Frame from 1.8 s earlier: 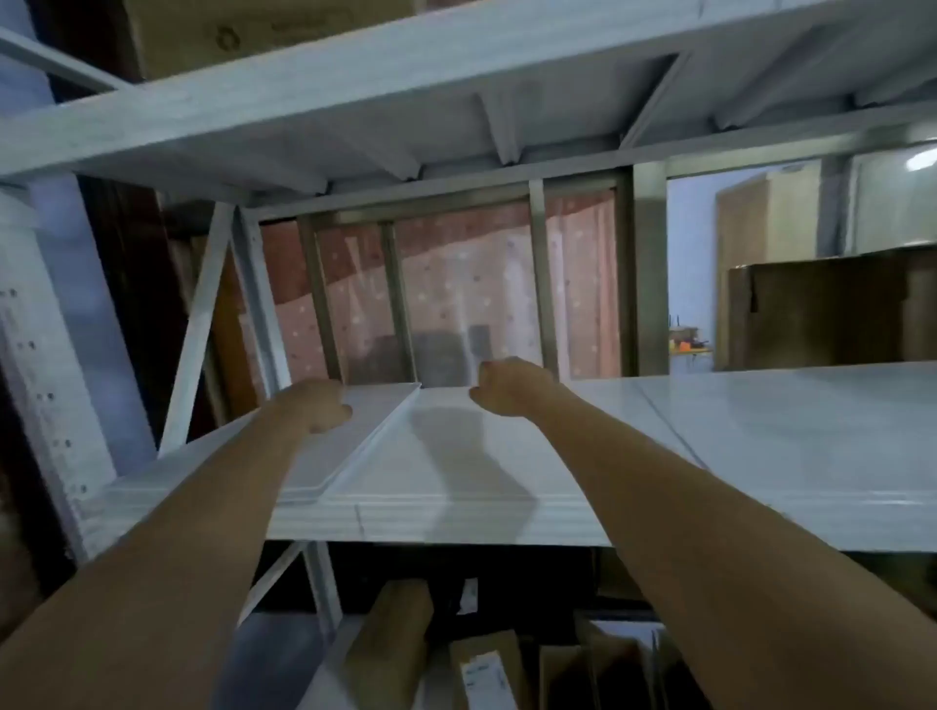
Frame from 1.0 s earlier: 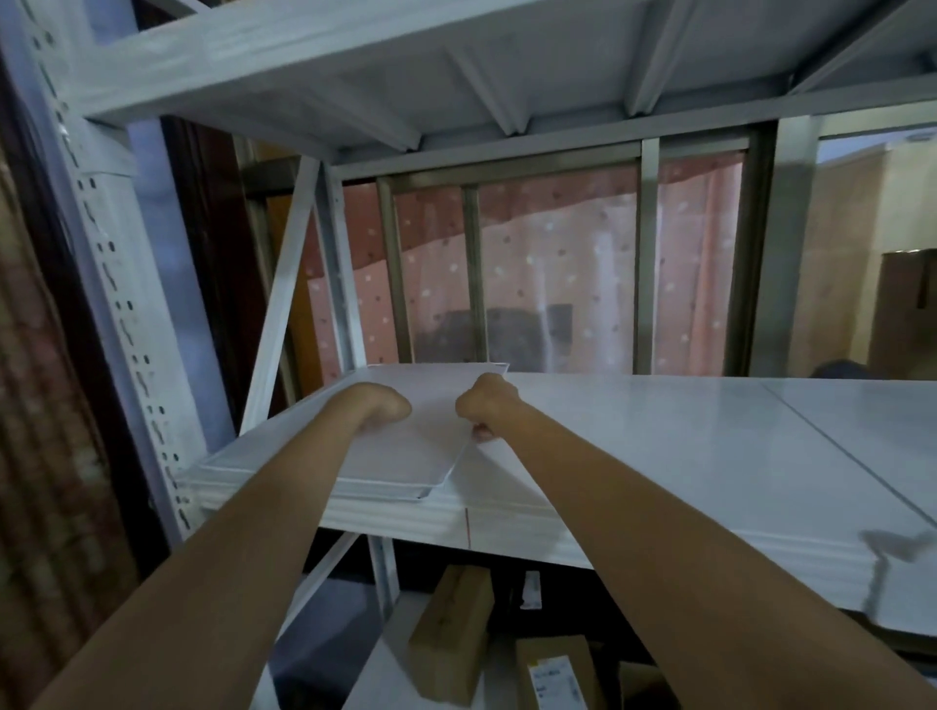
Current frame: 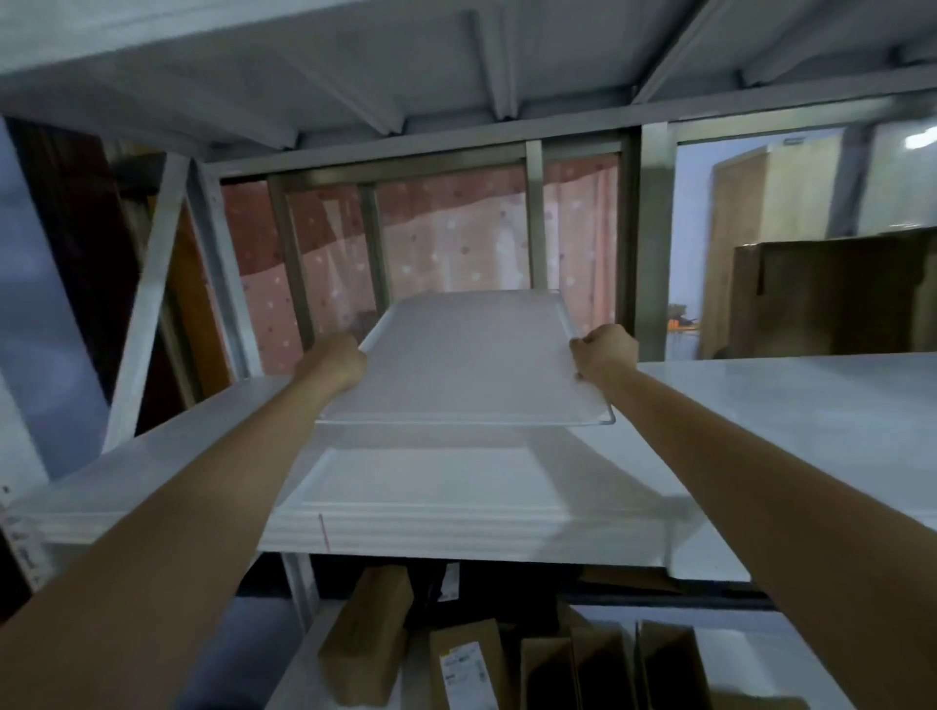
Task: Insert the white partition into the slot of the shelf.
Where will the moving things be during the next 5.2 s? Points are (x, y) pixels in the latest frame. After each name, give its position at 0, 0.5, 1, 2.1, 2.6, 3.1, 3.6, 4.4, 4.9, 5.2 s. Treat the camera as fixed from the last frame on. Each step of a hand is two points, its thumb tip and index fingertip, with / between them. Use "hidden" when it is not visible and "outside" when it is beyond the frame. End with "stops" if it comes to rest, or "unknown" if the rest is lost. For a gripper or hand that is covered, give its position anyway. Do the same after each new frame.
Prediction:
white partition panel: (471, 359) (540, 402) (546, 417) (535, 423) stops
white partition panel: (183, 447) (183, 447) (183, 447) (183, 447) (183, 447) (233, 446) (350, 402) (806, 383) outside outside
left hand: (356, 355)/(346, 355) (415, 393)/(408, 385) (428, 403)/(426, 400) (358, 389)/(351, 388) (203, 425)/(193, 417) (235, 409)/(224, 424) (275, 397)/(255, 402) (615, 364)/(584, 359) (753, 379)/(710, 368) (733, 397)/(692, 385)
right hand: (583, 340)/(578, 354) (655, 385)/(653, 391) (642, 408)/(636, 400) (525, 382)/(526, 375) (328, 422)/(336, 424) (354, 417)/(363, 410) (458, 369)/(459, 373) (890, 373)/(873, 382) outside outside

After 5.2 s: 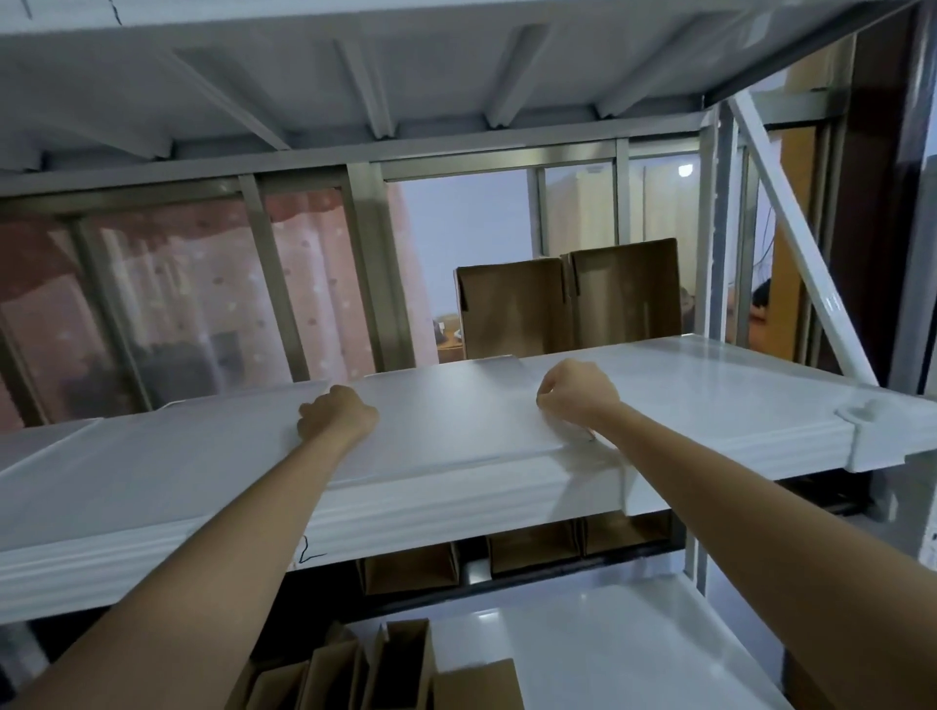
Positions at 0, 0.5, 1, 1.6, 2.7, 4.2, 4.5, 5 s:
white partition panel: (29, 444) (29, 444) (29, 444) (29, 444) (29, 444) outside (31, 468) (201, 424)
left hand: (359, 412)/(338, 404) (373, 420)/(363, 425) (384, 419)/(371, 432) (380, 425)/(362, 437) outside outside outside outside
right hand: (548, 398)/(541, 404) (557, 408)/(556, 407) (567, 402)/(563, 406) (567, 403)/(565, 406) outside outside outside (164, 406)/(187, 412)

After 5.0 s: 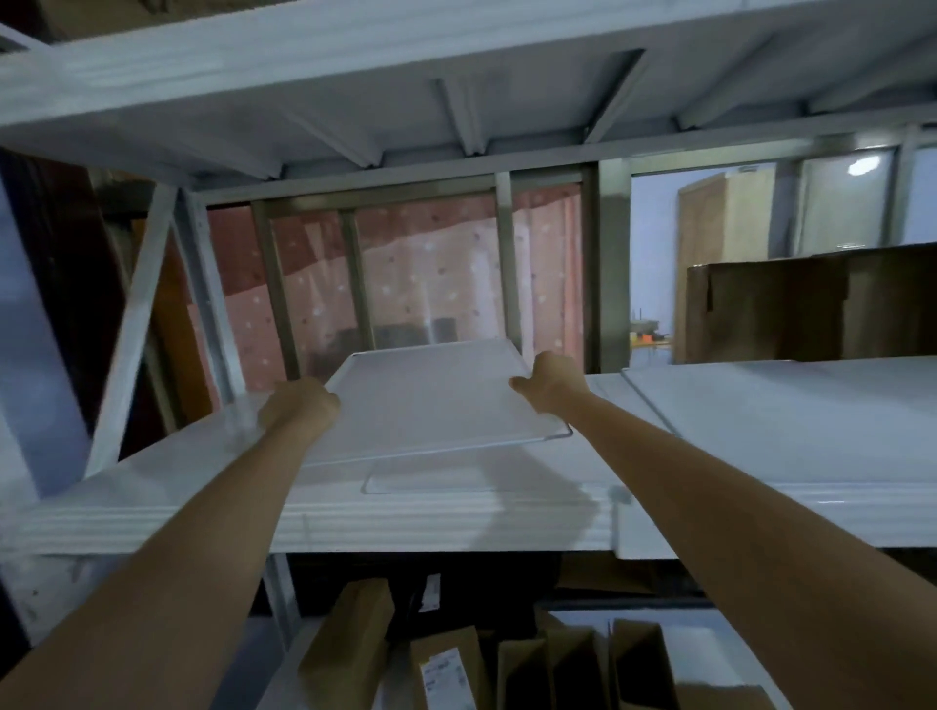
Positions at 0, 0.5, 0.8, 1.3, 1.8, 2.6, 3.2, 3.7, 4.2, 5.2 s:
white partition panel: (435, 400) (577, 395) (651, 374) (781, 365) (918, 380) outside outside outside outside outside
left hand: (323, 397)/(313, 406) (527, 382)/(507, 389) (604, 352)/(580, 358) (763, 347)/(740, 353) (921, 357)/(897, 364) outside outside outside outside (605, 385)/(580, 377)
right hand: (513, 377)/(531, 384) (720, 367)/(723, 364) (813, 353)/(858, 360) outside outside outside outside outside outside (847, 393)/(856, 397)

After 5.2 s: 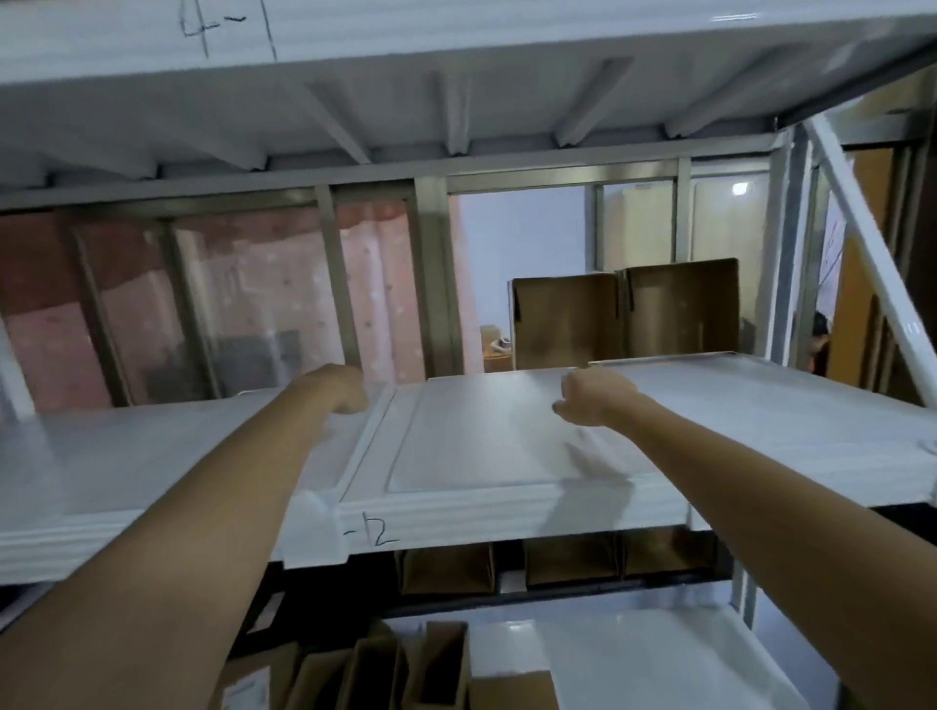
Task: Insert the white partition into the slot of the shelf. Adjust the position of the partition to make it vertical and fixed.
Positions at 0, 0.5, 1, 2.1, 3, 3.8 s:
white partition panel: (220, 439) (220, 439) (220, 439) (290, 439) (370, 325) (404, 324)
left hand: (355, 397)/(343, 389) (266, 416)/(264, 410) (266, 434)/(261, 434) (154, 435)/(148, 425) (258, 406)/(271, 392) (306, 459)/(336, 422)
right hand: (558, 398)/(572, 401) (432, 403)/(448, 398) (396, 415)/(406, 416) (336, 427)/(354, 431) (279, 326)/(283, 319) (333, 393)/(325, 364)

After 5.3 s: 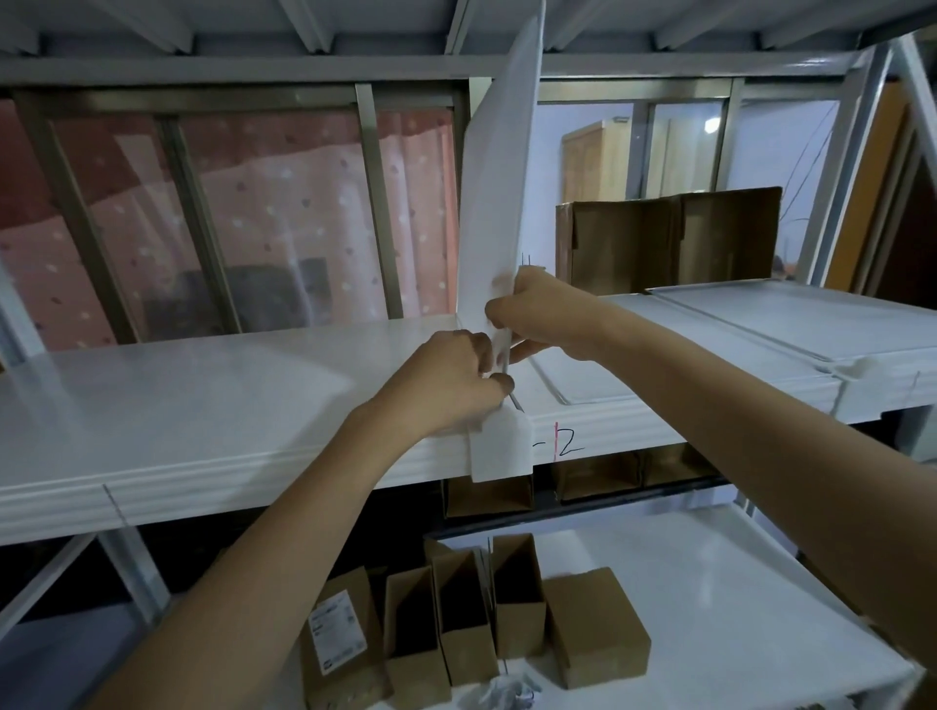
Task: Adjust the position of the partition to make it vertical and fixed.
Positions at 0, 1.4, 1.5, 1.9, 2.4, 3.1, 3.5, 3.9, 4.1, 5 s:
white partition panel: (495, 212) (497, 229) (499, 229) (496, 228) (506, 231) (492, 241) (472, 247) (476, 240) (476, 221) (478, 220)
left hand: (506, 378)/(494, 375) (502, 359)/(486, 391) (501, 356)/(486, 389) (508, 350)/(493, 381) (512, 365)/(492, 392) (504, 368)/(497, 398) (496, 366)/(480, 409) (503, 368)/(484, 418) (501, 349)/(482, 395) (449, 363)/(453, 371)
right hand: (493, 316)/(474, 313) (504, 337)/(515, 354) (505, 337)/(515, 353) (504, 326)/(510, 332) (509, 336)/(516, 343) (504, 338)/(515, 363) (495, 350)/(510, 378) (487, 355)/(504, 382) (476, 320)/(495, 340) (513, 280)/(502, 330)

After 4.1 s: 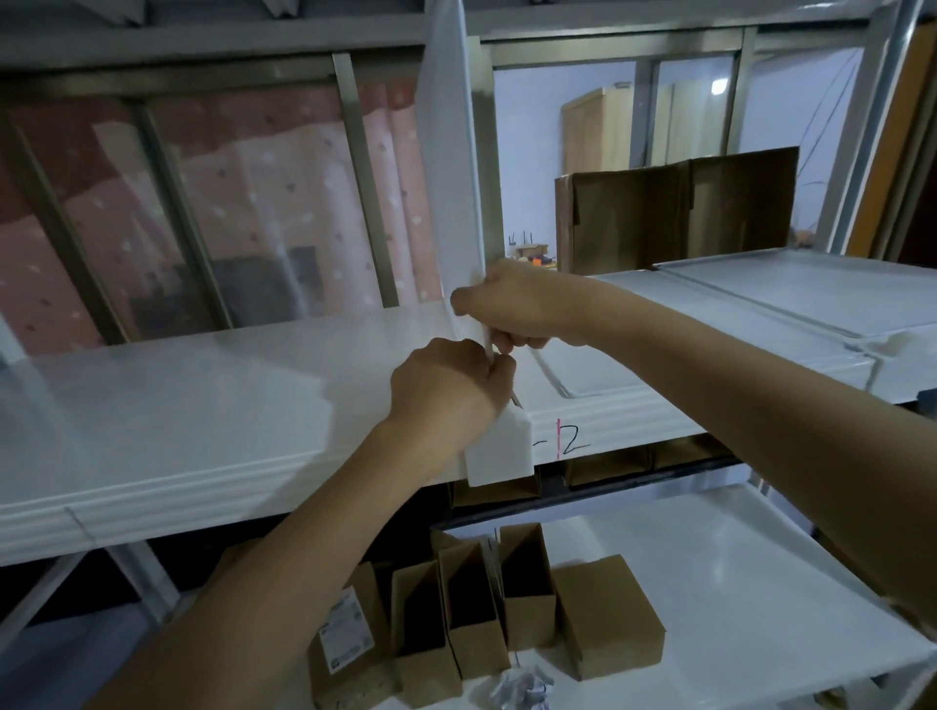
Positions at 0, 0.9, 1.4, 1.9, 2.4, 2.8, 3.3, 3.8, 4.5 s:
white partition panel: (458, 198) (462, 198) (461, 219) (458, 206) (464, 204) (465, 207) (459, 209) (447, 225) (447, 225)
left hand: (495, 341)/(476, 394) (440, 358)/(445, 366) (481, 346)/(478, 362) (480, 374)/(477, 326) (494, 328)/(480, 301) (500, 330)/(477, 273) (507, 323)/(482, 300) (506, 401)/(486, 402) (596, 354)/(578, 337)
right hand: (465, 310)/(486, 333) (503, 265)/(496, 320) (488, 352)/(476, 378) (500, 380)/(476, 376) (485, 375)/(490, 391) (489, 374)/(484, 385) (476, 386)/(485, 385) (591, 342)/(579, 319) (797, 333)/(768, 345)

